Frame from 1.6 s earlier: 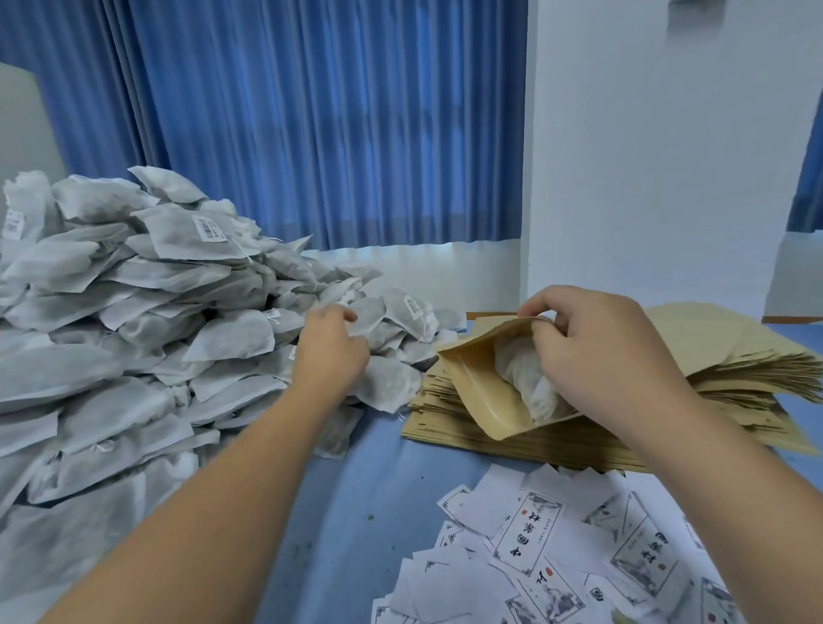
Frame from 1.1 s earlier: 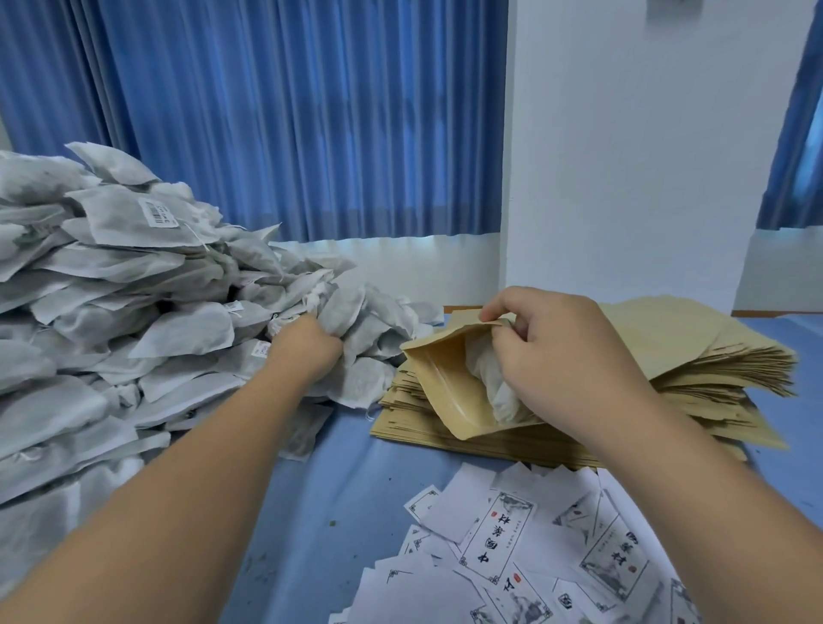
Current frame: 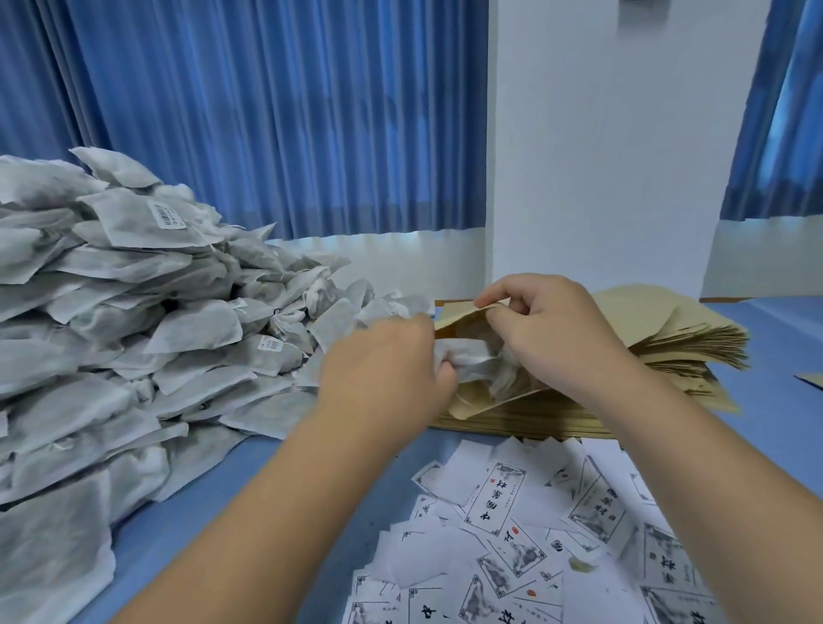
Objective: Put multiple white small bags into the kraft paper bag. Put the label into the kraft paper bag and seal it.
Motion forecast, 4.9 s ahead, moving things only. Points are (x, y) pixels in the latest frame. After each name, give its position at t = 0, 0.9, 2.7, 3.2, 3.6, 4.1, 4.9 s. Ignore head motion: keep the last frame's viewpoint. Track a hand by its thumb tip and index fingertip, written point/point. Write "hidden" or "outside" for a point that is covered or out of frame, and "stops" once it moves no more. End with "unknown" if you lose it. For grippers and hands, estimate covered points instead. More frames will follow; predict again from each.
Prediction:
kraft paper bag: (486, 363) (490, 363) (507, 348) (512, 358) (510, 382) (511, 386) (541, 384)
small white sachet: (463, 359) (484, 378) hidden hidden hidden hidden hidden
printed white paper label: hidden hidden hidden hidden (500, 503) (517, 489) (526, 443)
left hand: (448, 345)/(423, 344) (476, 355)/(455, 325) (441, 326)/(473, 316) (444, 324)/(466, 297) (461, 329)/(482, 308) (468, 339)/(493, 318) (514, 338)/(539, 319)
right hand: (492, 305)/(470, 306) (483, 322)/(444, 298) (476, 417)/(467, 382) (477, 403)/(441, 402) (492, 528)/(499, 514) (516, 544)/(543, 569) (584, 500)/(557, 493)

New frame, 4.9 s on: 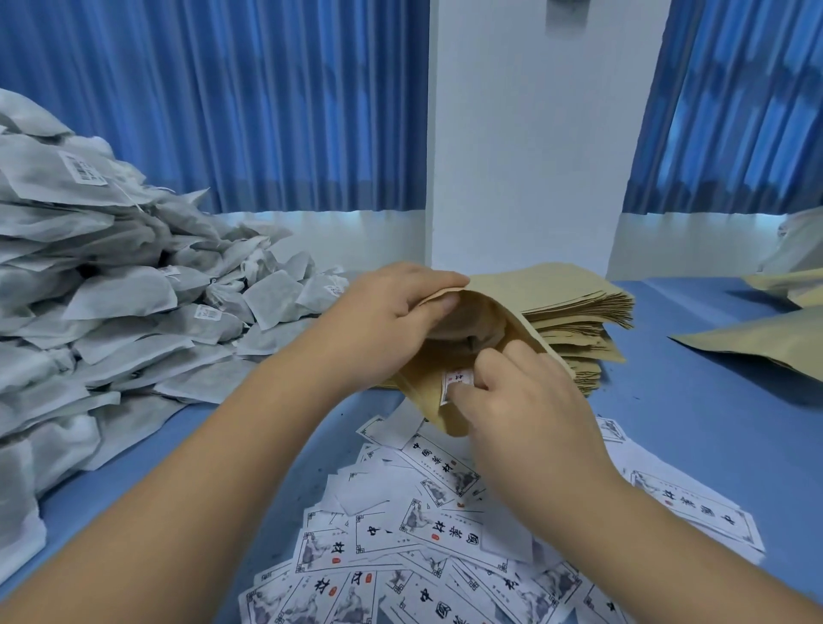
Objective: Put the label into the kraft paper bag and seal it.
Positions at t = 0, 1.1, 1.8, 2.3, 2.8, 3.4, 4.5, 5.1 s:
kraft paper bag: (469, 335) (471, 343) (467, 344) (463, 349) (450, 360) (440, 357) (451, 359) (444, 364)
left hand: (448, 294)/(469, 279) (453, 348)/(447, 277) (462, 420)/(457, 295) (399, 393)/(418, 320) (360, 433)/(406, 401) (435, 470)/(429, 429) (353, 435)/(360, 426) (367, 439)/(371, 439)
right hand: (502, 428)/(481, 423) (536, 375)/(516, 350) (551, 362)/(531, 352) (538, 370)/(511, 358) (558, 451)/(523, 436) (512, 440)/(490, 434) (550, 425)/(541, 414) (527, 429)/(534, 421)

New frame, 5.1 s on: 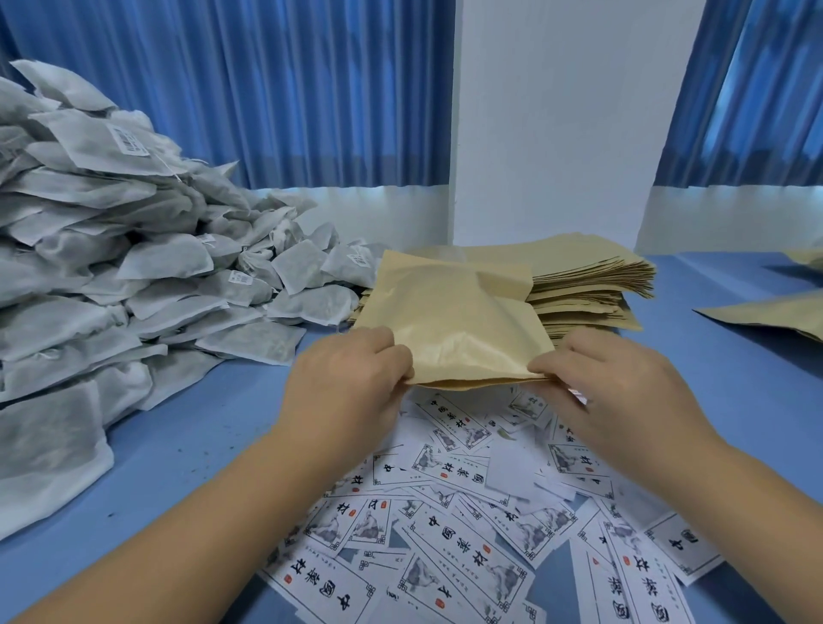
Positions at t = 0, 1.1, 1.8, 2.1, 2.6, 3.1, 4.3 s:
kraft paper bag: (457, 322) (443, 326) (447, 318) (460, 308) (453, 307) (506, 288) outside
left hand: (384, 389)/(387, 387) (410, 392)/(418, 393) (427, 382)/(433, 373) (372, 339)/(368, 350) (331, 305)/(353, 314) (439, 335)/(444, 318) outside
right hand: (534, 384)/(541, 377) (511, 393)/(502, 388) (518, 369)/(506, 368) (529, 363)/(523, 376) (525, 378)/(509, 348) (562, 358)/(578, 298) outside

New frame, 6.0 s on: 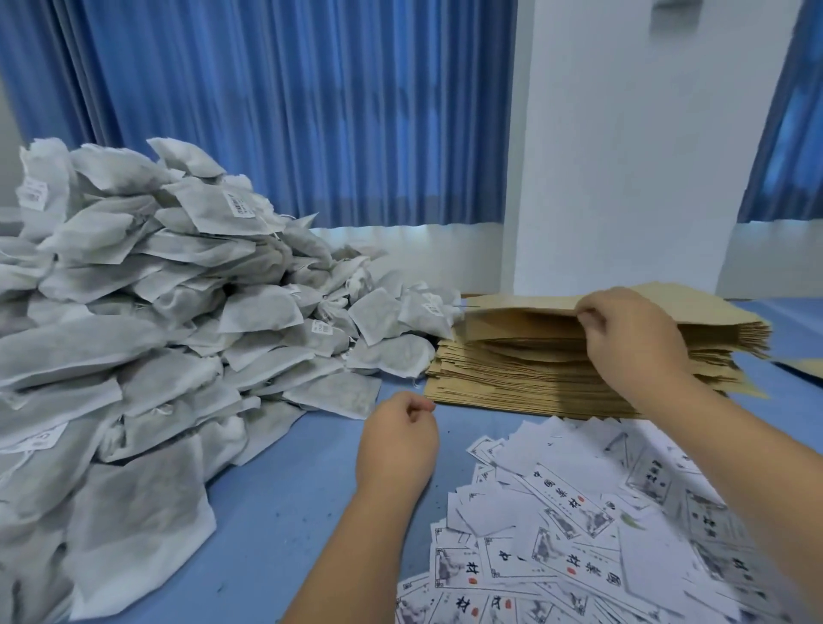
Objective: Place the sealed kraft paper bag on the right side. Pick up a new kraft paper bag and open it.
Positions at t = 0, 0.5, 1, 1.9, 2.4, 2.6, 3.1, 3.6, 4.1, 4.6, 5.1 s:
kraft paper bag: (604, 309) (654, 383) (592, 328) (631, 366) (633, 370) (633, 367) (589, 360) (576, 358) (570, 362) (558, 361) (538, 366)
left hand: (416, 413)/(438, 405) (448, 368)/(469, 377) (450, 401)/(461, 387) (499, 372)/(512, 369) (508, 385)/(522, 371) (512, 390)/(526, 378) (518, 380)/(523, 369) (504, 392)/(517, 377) (511, 418)/(520, 404) (511, 407)/(521, 417) (531, 395)/(512, 380)
right hand: (590, 308)/(577, 313) (703, 301)/(714, 287) (624, 303)/(612, 301) (495, 362)/(497, 372) (493, 359)/(520, 372) (510, 360)/(523, 373) (505, 355)/(511, 369) (517, 358)/(524, 372) (481, 388)/(530, 391) (498, 376)/(535, 395) (513, 364)/(523, 369)

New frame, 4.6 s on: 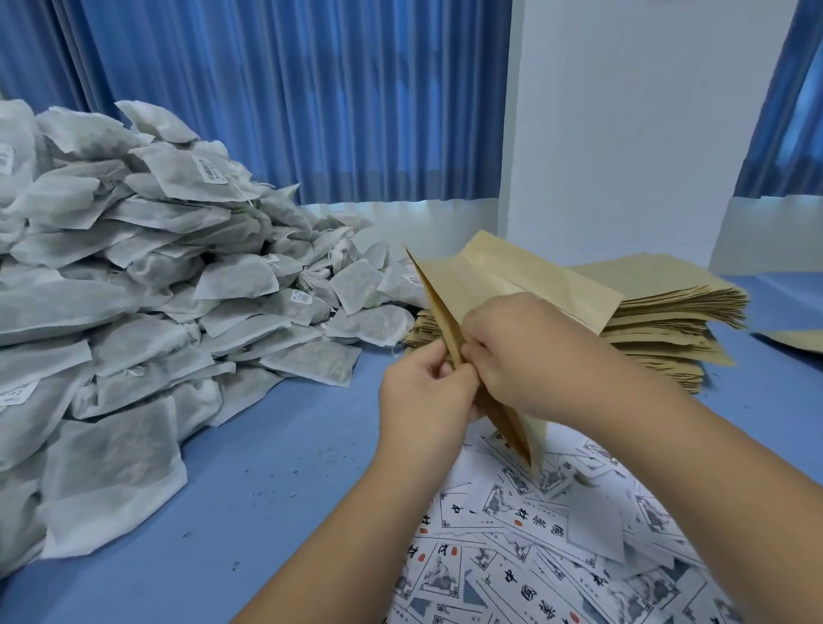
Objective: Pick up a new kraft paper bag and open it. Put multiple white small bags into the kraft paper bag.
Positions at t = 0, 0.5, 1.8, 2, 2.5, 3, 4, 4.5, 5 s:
kraft paper bag: (508, 322) (488, 326) (470, 331) (476, 325) (496, 312) (488, 316) (505, 318) (500, 322) (513, 318)
small white sachet: (237, 278) (237, 278) (237, 278) (237, 278) (237, 278) (239, 275) (370, 422) (325, 450) (418, 352)
left hand: (472, 371)/(476, 379) (487, 357)/(471, 344) (430, 363)/(435, 359) (442, 344)/(431, 336) (283, 327)/(268, 279) (270, 308)/(269, 281) (379, 432)/(360, 411) (303, 500)/(348, 420) (415, 389)/(418, 320)
right hand: (457, 339)/(488, 357) (469, 326)/(476, 331) (489, 308)/(466, 301) (499, 304)/(459, 283) (500, 317)/(468, 300) (491, 322)/(448, 301) (517, 308)/(477, 290) stops

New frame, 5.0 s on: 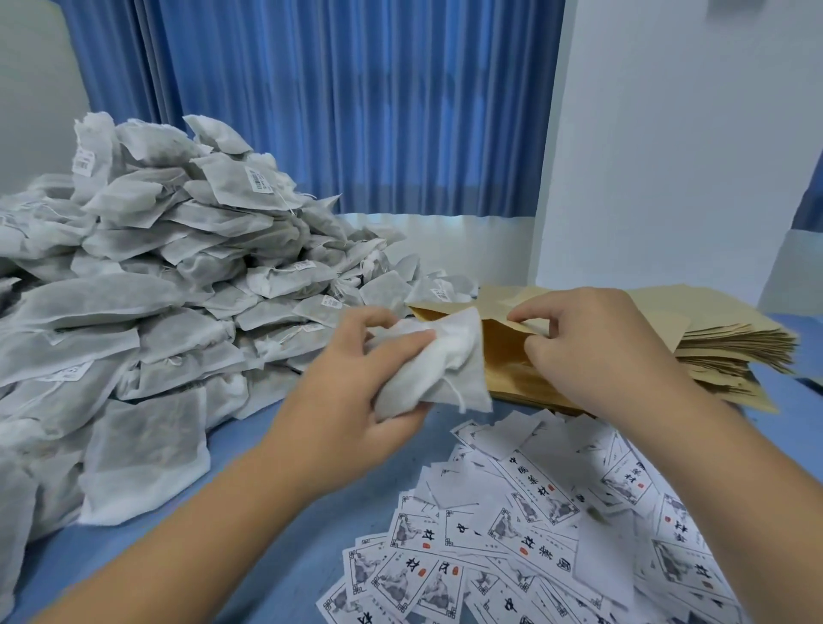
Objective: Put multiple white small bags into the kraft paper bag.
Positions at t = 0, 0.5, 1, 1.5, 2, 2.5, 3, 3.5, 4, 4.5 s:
kraft paper bag: (534, 341) (577, 339) (572, 334) (567, 341) (566, 343) (575, 342) (566, 341) (567, 342) (572, 344) (577, 341)
small white sachet: (435, 367) (512, 365) (551, 373) (526, 347) (521, 352) (531, 349) (524, 352) (528, 351) stops
small white sachet: (321, 310) (321, 310) (321, 310) (321, 310) (333, 315) (349, 313) (343, 327) (348, 332) (400, 390) (453, 359)
left hand: (429, 403)/(438, 336) (505, 367)/(491, 367) (507, 371)/(531, 355) (400, 341)/(409, 318) (321, 331)/(336, 305) (339, 312)/(340, 304) (350, 333)/(338, 332) (354, 338)/(340, 335) (386, 418)/(392, 378) (429, 400)/(436, 331)
right hand: (535, 337)/(498, 316) (540, 332)/(504, 313) (543, 324)/(510, 310) (533, 339)/(516, 325) (513, 342)/(514, 337) (511, 339)/(512, 332) (513, 343)/(510, 333) (532, 350)/(517, 342) (517, 344)/(513, 332) (542, 345)/(520, 326)

